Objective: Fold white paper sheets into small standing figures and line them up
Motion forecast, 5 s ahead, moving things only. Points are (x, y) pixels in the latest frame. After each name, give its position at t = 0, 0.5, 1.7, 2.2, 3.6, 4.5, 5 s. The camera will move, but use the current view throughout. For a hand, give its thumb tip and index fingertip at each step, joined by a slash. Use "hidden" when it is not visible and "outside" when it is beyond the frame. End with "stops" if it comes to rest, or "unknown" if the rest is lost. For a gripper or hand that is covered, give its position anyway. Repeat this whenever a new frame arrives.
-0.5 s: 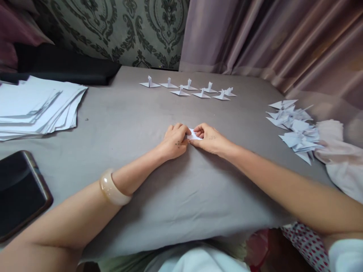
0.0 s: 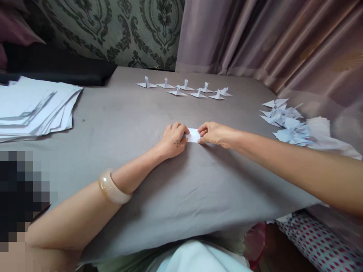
left hand: (183, 139)/(188, 136) (188, 137)/(190, 137) (190, 129)/(191, 131) (189, 127)/(190, 132) (184, 138)/(184, 140) (193, 129)/(188, 128) (197, 128)/(193, 129)
right hand: (198, 141)/(197, 134) (200, 134)/(200, 127) (200, 131)/(199, 133) (201, 132)/(199, 135) (196, 137)/(194, 136) (200, 131)/(199, 135) (194, 140)/(194, 144)

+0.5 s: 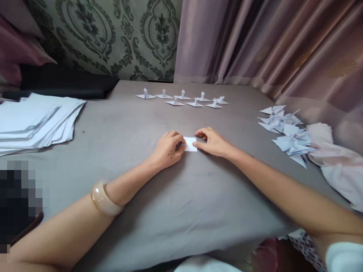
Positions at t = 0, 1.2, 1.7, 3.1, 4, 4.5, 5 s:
small folded white paper: (190, 144) (189, 145) (189, 146) (186, 145) (186, 142) (182, 144) (182, 146)
left hand: (183, 146)/(185, 146) (185, 138)/(187, 140) (184, 136)/(186, 141) (179, 148)/(181, 149) (187, 138)/(183, 137) (191, 138)/(187, 139) (191, 141)/(187, 141)
right hand: (195, 142)/(196, 135) (195, 140)/(195, 142) (196, 141)/(195, 143) (191, 146)/(190, 145) (195, 140)/(194, 144) (189, 149)/(189, 153) (190, 141)/(191, 144)

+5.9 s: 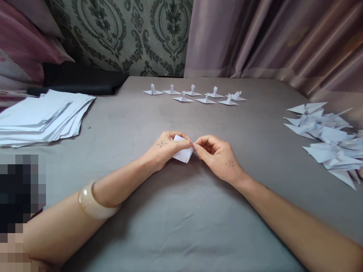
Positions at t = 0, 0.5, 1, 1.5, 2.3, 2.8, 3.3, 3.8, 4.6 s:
small folded white paper: (183, 150) (184, 148) (186, 146) (185, 144) (186, 142) (186, 140) (186, 139) (187, 137) (187, 135)
right hand: (193, 147)/(195, 148) (193, 146)/(195, 143) (194, 144)/(197, 148) (194, 143)/(197, 145) (194, 143)/(198, 146) (195, 141)/(198, 143) stops

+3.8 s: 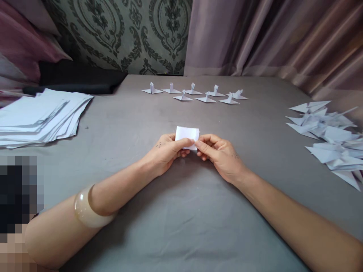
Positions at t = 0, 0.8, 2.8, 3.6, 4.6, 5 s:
left hand: (196, 142)/(193, 144) (197, 143)/(194, 145) (186, 137)/(188, 126) (186, 120)/(194, 136) (182, 143)/(190, 136) (185, 143)/(190, 142)
right hand: (195, 142)/(196, 145) (197, 140)/(196, 142) (244, 192)/(235, 184) (192, 129)/(192, 135) (205, 145)/(193, 134) (201, 143)/(195, 141)

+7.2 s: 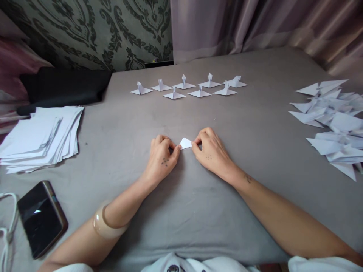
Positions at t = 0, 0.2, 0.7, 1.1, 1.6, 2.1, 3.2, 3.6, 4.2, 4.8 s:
left hand: (179, 147)/(176, 152) (178, 147)/(175, 150) (173, 148)/(173, 149) (178, 157)/(185, 152) (180, 165)/(184, 161) (184, 151)/(181, 146) (183, 150)/(184, 146) (189, 154)/(185, 145) (183, 149)/(177, 137) (179, 152)/(174, 131)
right hand: (195, 142)/(196, 146) (196, 142)/(197, 144) (196, 144)/(190, 145) (194, 151)/(188, 150) (195, 159)/(184, 148) (202, 149)/(194, 143) (187, 154)/(186, 141) (191, 145)/(188, 146) (191, 146)/(194, 151) (196, 141)/(198, 143)

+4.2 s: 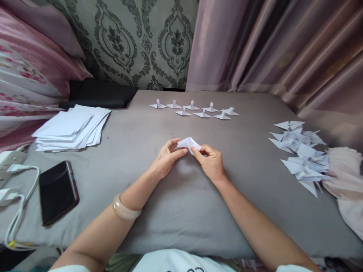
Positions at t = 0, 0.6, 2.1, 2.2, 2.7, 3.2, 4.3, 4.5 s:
small folded white paper: (189, 144) (189, 146) (179, 148) (178, 149) (179, 146) stops
left hand: (187, 150)/(183, 142) (184, 151)/(181, 137) (175, 147)/(170, 142) (173, 147)/(168, 142) (186, 161)/(185, 159) (184, 157)/(184, 160) (183, 152)/(181, 154) (183, 152)/(180, 154)
right hand: (193, 149)/(194, 154) (197, 145)/(198, 148) (192, 155)/(186, 157) (193, 156)/(186, 157) (194, 157)/(187, 157) (194, 157)/(192, 158) stops

